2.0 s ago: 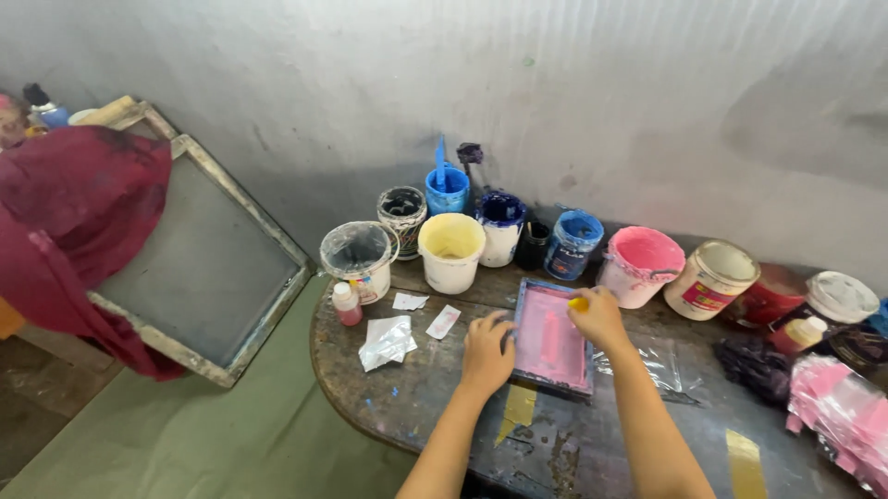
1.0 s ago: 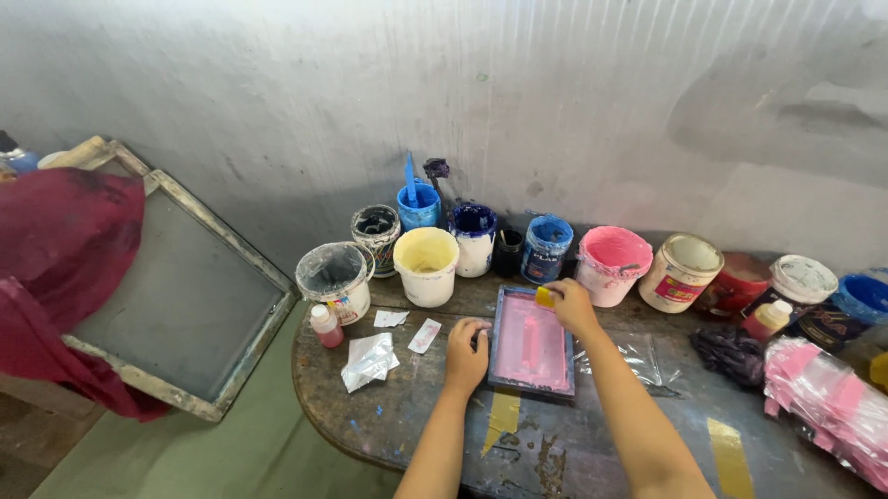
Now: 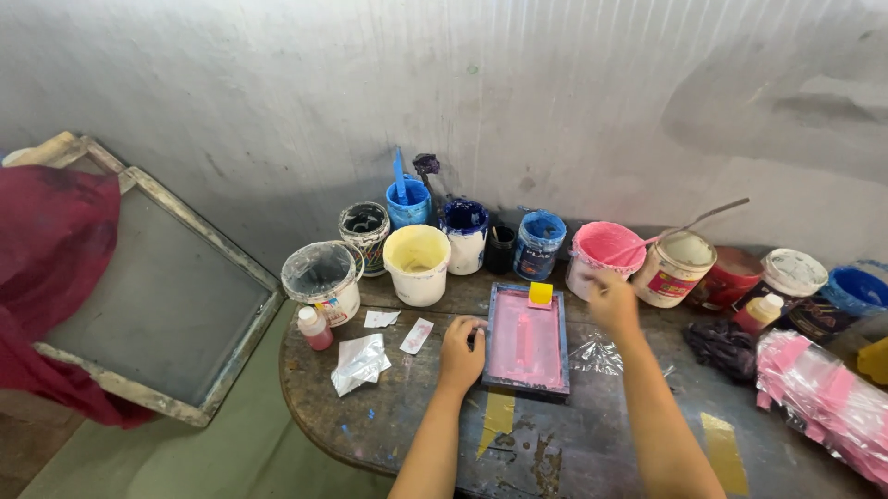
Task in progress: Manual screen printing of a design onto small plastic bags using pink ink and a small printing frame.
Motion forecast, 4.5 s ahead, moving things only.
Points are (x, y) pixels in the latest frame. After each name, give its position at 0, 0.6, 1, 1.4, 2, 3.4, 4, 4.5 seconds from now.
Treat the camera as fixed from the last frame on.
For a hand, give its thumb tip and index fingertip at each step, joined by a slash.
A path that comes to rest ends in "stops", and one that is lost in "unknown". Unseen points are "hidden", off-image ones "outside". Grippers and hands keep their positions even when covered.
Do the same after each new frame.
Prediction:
small yellow squeegee: (541, 294) (534, 293) (524, 304) (518, 323) (516, 368) (511, 364) (517, 334) (529, 333)
right hand: (595, 285)/(581, 276) (542, 294)/(535, 288) (531, 307)/(522, 299) (531, 330)/(517, 321) (544, 377)/(519, 365) (528, 378)/(518, 377) (531, 340)/(517, 333) (542, 339)/(529, 330)

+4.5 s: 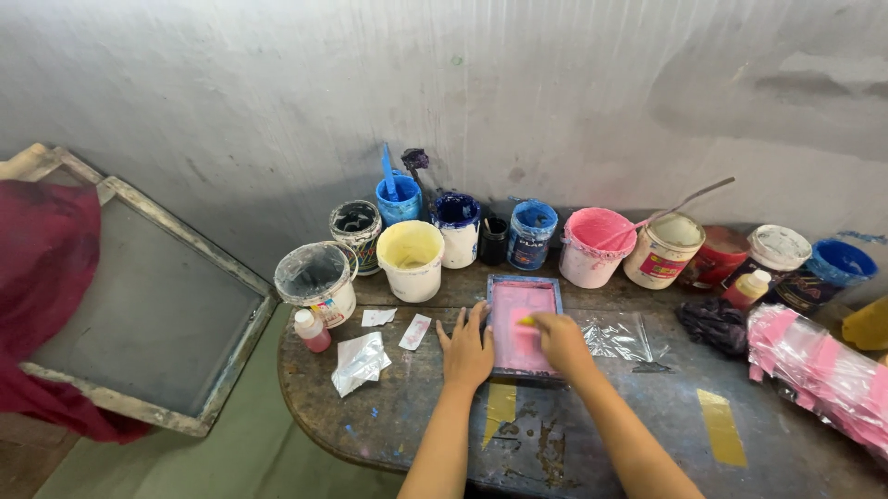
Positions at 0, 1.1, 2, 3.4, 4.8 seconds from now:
small yellow squeegee: (527, 322) (520, 359) (527, 329) (514, 363) (515, 290)
left hand: (486, 326)/(485, 304) (488, 328)/(487, 306) (489, 329)/(489, 311) (486, 332)/(490, 311) (492, 302)/(496, 282)
right hand: (540, 327)/(526, 319) (548, 366)/(524, 353) (541, 332)/(524, 326) (535, 371)/(512, 359) (521, 291)/(508, 284)

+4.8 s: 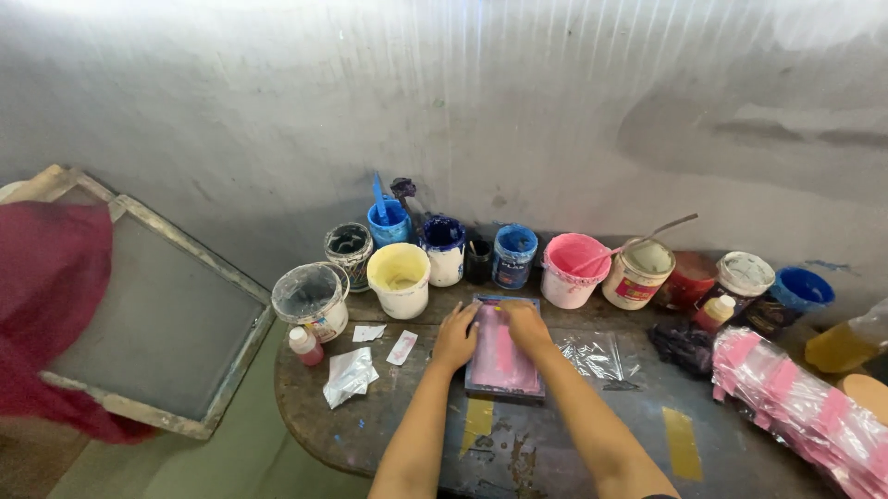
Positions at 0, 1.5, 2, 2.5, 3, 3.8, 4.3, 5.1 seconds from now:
small yellow squeegee: (501, 310) (518, 373) (510, 349) (501, 329) (504, 371) (516, 381) (505, 315) (497, 310)
left hand: (476, 323)/(481, 305) (475, 322)/(484, 303) (472, 324)/(483, 304) (499, 395)/(472, 343) stops
right hand: (506, 311)/(494, 305) (536, 384)/(519, 375) (520, 351)/(514, 349) (512, 339)/(498, 323) (523, 379)/(503, 375) (532, 386)/(515, 383) (506, 317)/(501, 314) (504, 317)/(490, 303)

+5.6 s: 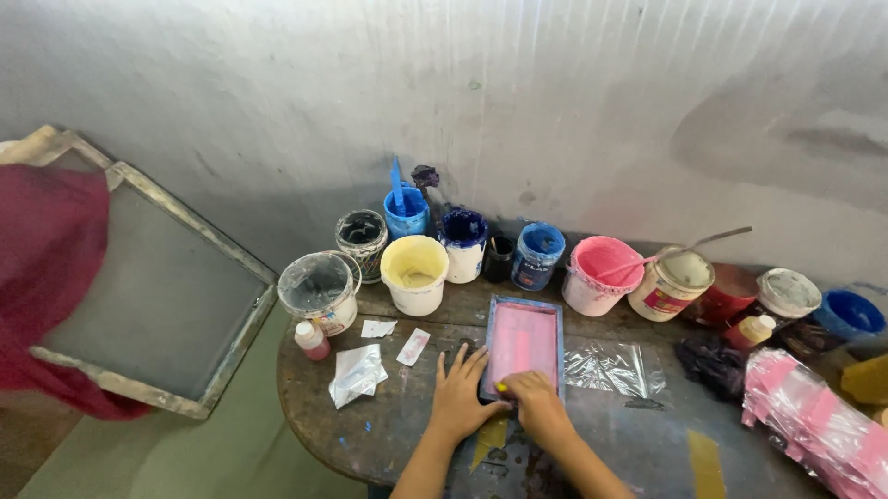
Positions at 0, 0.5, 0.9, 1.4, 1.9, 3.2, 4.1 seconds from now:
small yellow squeegee: (502, 387) (505, 325) (504, 390) (521, 331) (525, 379) (533, 361) (517, 385)
left hand: (514, 404)/(489, 354) (514, 407)/(488, 354) (512, 403)/(489, 355) (514, 407)/(488, 355) (515, 408)/(488, 354) (494, 335)/(499, 312) (491, 334)/(498, 312)
right hand: (519, 401)/(501, 389) (515, 331)/(503, 322) (511, 399)/(505, 393) (529, 335)/(517, 328) (548, 393)/(521, 383) (545, 365)/(532, 361) (528, 395)/(516, 392)

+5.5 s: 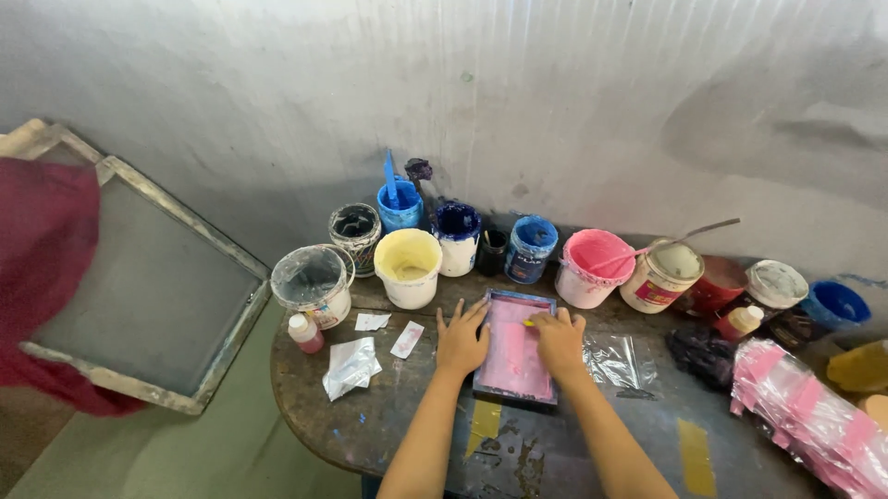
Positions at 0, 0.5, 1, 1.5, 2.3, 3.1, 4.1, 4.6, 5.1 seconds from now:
small yellow squeegee: (530, 323) (525, 371) (521, 321) (514, 375) (503, 371) (505, 380) (516, 355) (503, 372) (531, 324)
right hand: (546, 329)/(530, 318) (549, 380)/(529, 370) (532, 327)/(522, 322) (530, 382)/(517, 373) (515, 376)/(508, 372) (521, 382)/(509, 379) (528, 361)/(516, 358) (507, 377)/(506, 372) (536, 327)/(530, 327)

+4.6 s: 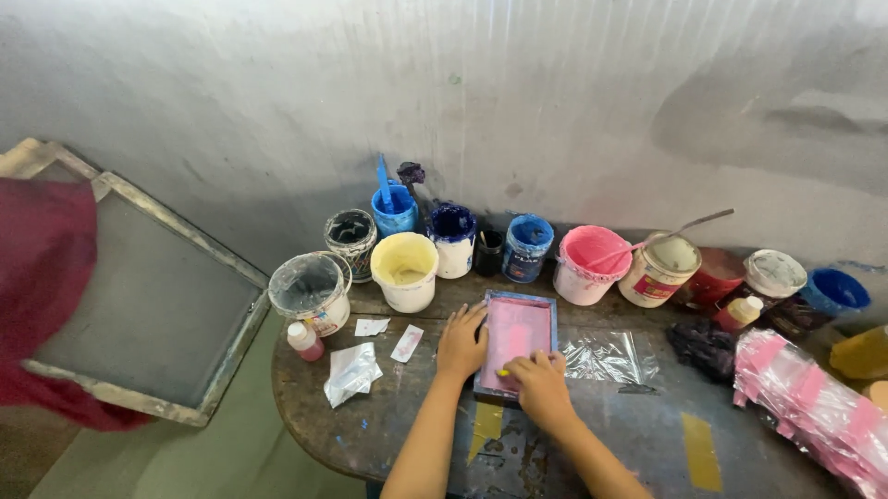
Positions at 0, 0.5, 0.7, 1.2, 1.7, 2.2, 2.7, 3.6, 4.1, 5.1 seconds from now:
small yellow squeegee: (504, 373) (531, 324) (521, 361) (524, 393) stops
left hand: (483, 327)/(488, 308) (485, 324)/(489, 306) (485, 325)/(489, 308) (484, 323)/(485, 306) (480, 341)/(465, 362) (490, 350)/(473, 350) (485, 351)/(477, 354) (484, 350)/(476, 356) (482, 349)/(475, 353) (485, 351)/(478, 362)
right hand: (508, 378)/(507, 373) (535, 326)/(529, 326) (544, 372)/(524, 361) (533, 401)/(526, 386) (574, 354)/(571, 331) (563, 357)/(563, 332) (561, 359)/(561, 334) (562, 358)/(561, 334) (560, 358)/(560, 334) (569, 355)/(568, 334)

